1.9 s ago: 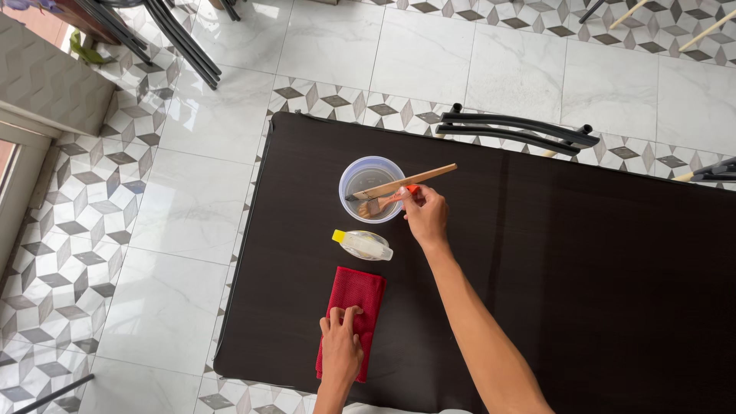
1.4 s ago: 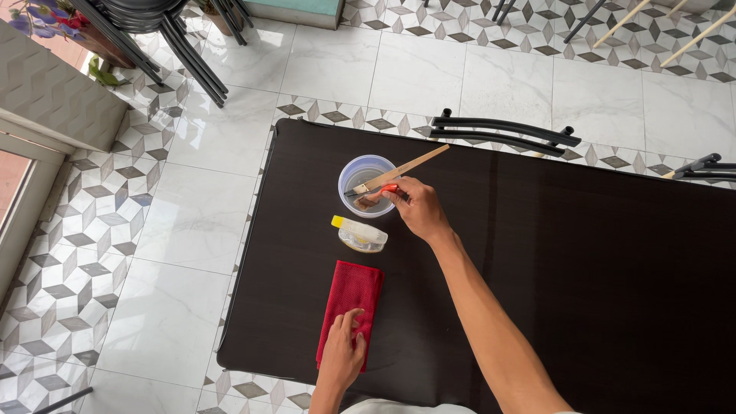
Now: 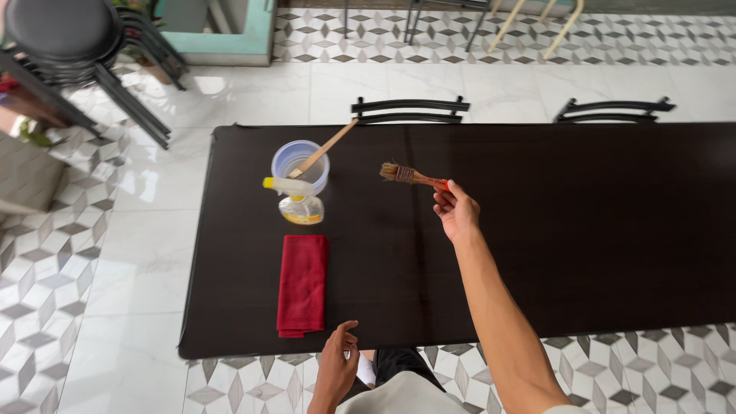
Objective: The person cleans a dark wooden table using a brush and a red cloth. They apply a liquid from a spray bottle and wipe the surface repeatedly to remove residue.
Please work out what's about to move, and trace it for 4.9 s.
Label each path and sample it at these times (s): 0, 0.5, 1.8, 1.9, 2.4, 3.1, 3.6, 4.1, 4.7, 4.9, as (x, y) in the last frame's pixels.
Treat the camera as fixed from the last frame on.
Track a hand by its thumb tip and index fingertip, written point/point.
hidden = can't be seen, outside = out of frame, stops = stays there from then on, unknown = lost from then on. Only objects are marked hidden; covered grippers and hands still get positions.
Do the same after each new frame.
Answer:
brush with orange-tipped handle: (415, 177) (495, 187) (534, 128) (530, 130) (468, 136) (526, 147) (467, 155) (507, 160) (485, 169) (469, 174)
left hand: (355, 347)/(355, 325) (410, 257)/(409, 232) (425, 240)/(421, 225) stops
right hand: (451, 182)/(447, 185) (529, 193)/(521, 196) (545, 130)/(545, 126) (537, 134)/(539, 128) (474, 143)/(476, 136) (532, 155)/(535, 148) (471, 166)/(474, 157) (515, 170)/(518, 163) (490, 183)/(494, 172) (474, 190)/(477, 179)

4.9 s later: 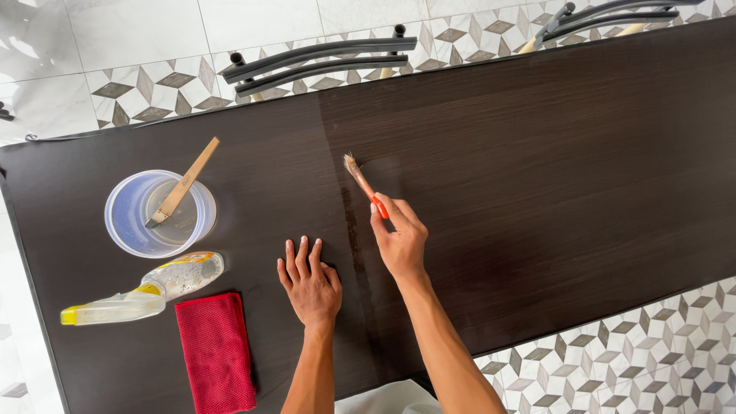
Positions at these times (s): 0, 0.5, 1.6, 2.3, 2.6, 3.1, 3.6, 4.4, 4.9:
brush with orange-tipped handle: (365, 185) (440, 176) (436, 211) (382, 268) (440, 256) (378, 290) (428, 301) (385, 333) (405, 346)
left hand: (322, 263)/(316, 242) (322, 263)/(314, 242) (322, 264)/(315, 242) (321, 269)/(314, 246) (321, 270)/(315, 247) (312, 293)/(311, 265) (307, 344)/(304, 310) (303, 377)/(306, 342) (304, 384)/(310, 349)
right hand: (373, 208)/(376, 192) (448, 195)/(454, 182) (444, 232)/(451, 220) (392, 288)/(395, 273) (447, 277)/(453, 265) (384, 312)/(388, 297) (432, 321)/(440, 308) (394, 350)/(397, 335) (406, 362)/(412, 346)

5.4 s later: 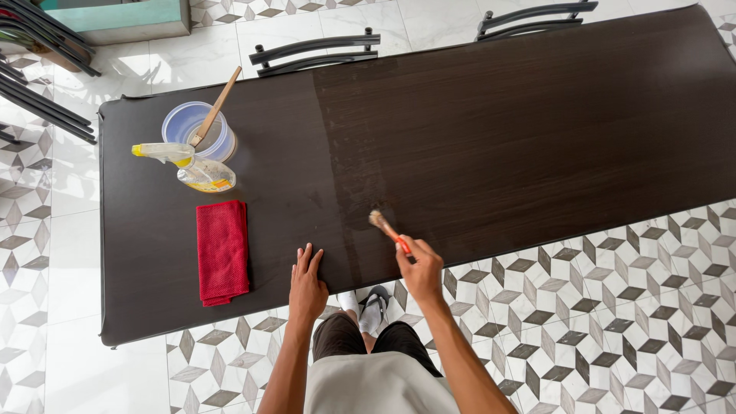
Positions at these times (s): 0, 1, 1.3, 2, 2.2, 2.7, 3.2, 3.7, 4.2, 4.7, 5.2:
brush with orange-tipped handle: (390, 232) (393, 254) (420, 255) (397, 284) (439, 270) (405, 293) (417, 286) (542, 240) (463, 247) (423, 251) (439, 233)
left hand: (314, 282)/(319, 251) (313, 284)/(318, 252) (312, 285)/(319, 252) (314, 288)/(320, 255) (315, 289)/(322, 257) (313, 291)/(321, 259) (312, 290)/(320, 258) (326, 276)/(324, 254) (354, 255)/(350, 232) (348, 260)/(340, 237) (337, 253)/(332, 232)
right hand: (399, 246)/(401, 234) (402, 267)/(404, 255) (427, 271)/(431, 258) (408, 298)/(408, 285) (444, 285)/(446, 273) (406, 308)/(409, 293) (427, 300)/(428, 288) (547, 252)/(551, 244) (464, 265)/(467, 254) (434, 262)/(432, 252) (444, 252)/(447, 239)

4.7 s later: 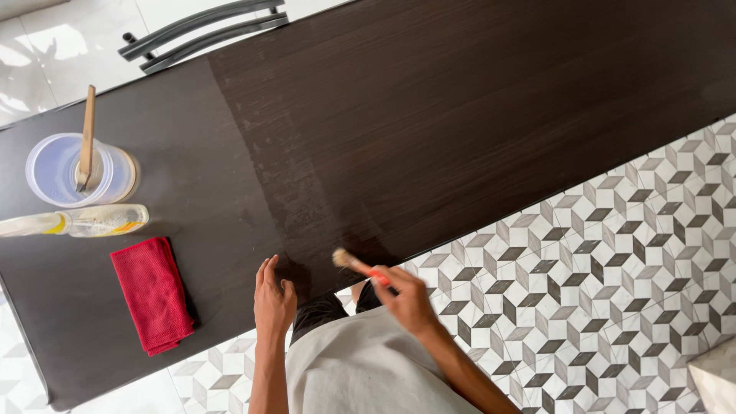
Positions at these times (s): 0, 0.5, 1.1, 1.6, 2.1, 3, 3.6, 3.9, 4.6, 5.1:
brush with orange-tipped handle: (361, 268) (378, 245) (400, 233) (298, 265) (315, 280) (247, 82) (249, 101) (290, 194) (304, 199) (256, 64)
left hand: (284, 280)/(274, 254) (272, 274)/(264, 249) (252, 271)/(250, 245) (242, 276)/(240, 250) (243, 274)/(242, 249) (251, 273)/(243, 248) (249, 278)/(244, 252) (252, 274)/(248, 249) stops
right hand: (373, 280)/(372, 267) (384, 267)/(386, 252) (403, 251)/(410, 237) (304, 283)/(305, 266) (321, 278)/(322, 273) (245, 66)/(246, 66) (260, 108)/(254, 101) (304, 206)/(295, 196) (309, 197)/(310, 190) (252, 59)/(255, 58)

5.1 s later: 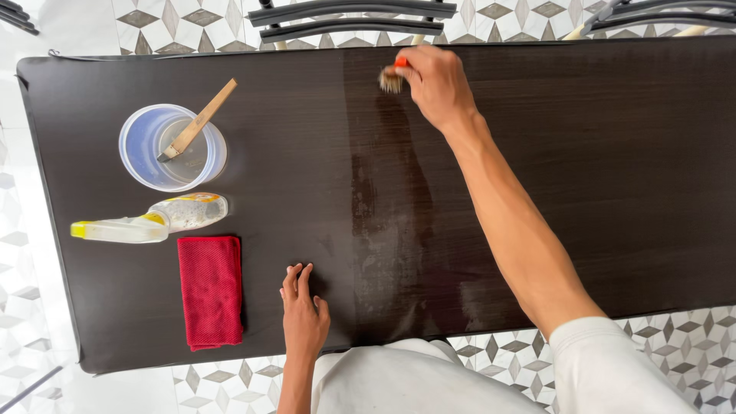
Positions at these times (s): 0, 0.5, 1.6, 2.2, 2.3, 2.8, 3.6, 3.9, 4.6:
brush with orange-tipped handle: (394, 74) (411, 162) (431, 202) (492, 51) (531, 50) (475, 81) (464, 336) (467, 234) (469, 361)
left hand: (314, 299)/(308, 268) (316, 299)/(309, 267) (331, 265)/(319, 231) (334, 251)/(320, 220) (333, 250)/(318, 220) (334, 251)/(320, 219) (324, 292)/(324, 265) (321, 330)/(322, 302) (321, 346)/(321, 318)
right hand: (393, 67)/(395, 66) (419, 180)/(416, 168) (440, 204)/(438, 195) (521, 47)/(516, 47) (563, 47)/(557, 47) (474, 100)/(477, 88) (476, 337)/(476, 327) (475, 233)/(473, 228) (483, 383)/(481, 369)

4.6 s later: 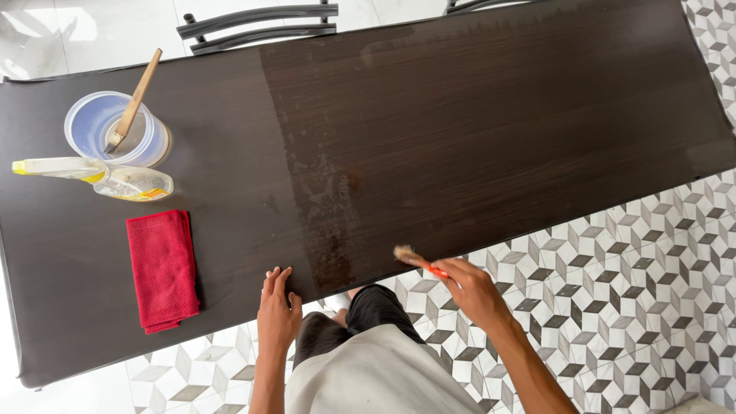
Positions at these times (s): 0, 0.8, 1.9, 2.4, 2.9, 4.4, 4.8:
brush with orange-tipped handle: (421, 262) (320, 169) (314, 182) (151, 130) (84, 145) (99, 132) (99, 132)
folded red cloth: (163, 270) (163, 270) (163, 270) (163, 270) (178, 258) (329, 218) (326, 220)
left hand: (290, 295)/(287, 270) (291, 310)/(285, 284) (281, 278)/(265, 254) (241, 284)/(228, 264) (191, 287)/(166, 276) (274, 292)/(278, 273) (308, 242)/(309, 215)
right hand: (437, 277)/(433, 267) (348, 160)/(345, 157) (361, 191)/(355, 186) (252, 136)/(247, 133) (185, 142)/(190, 138) (326, 245)/(313, 222) (335, 223)/(334, 194)

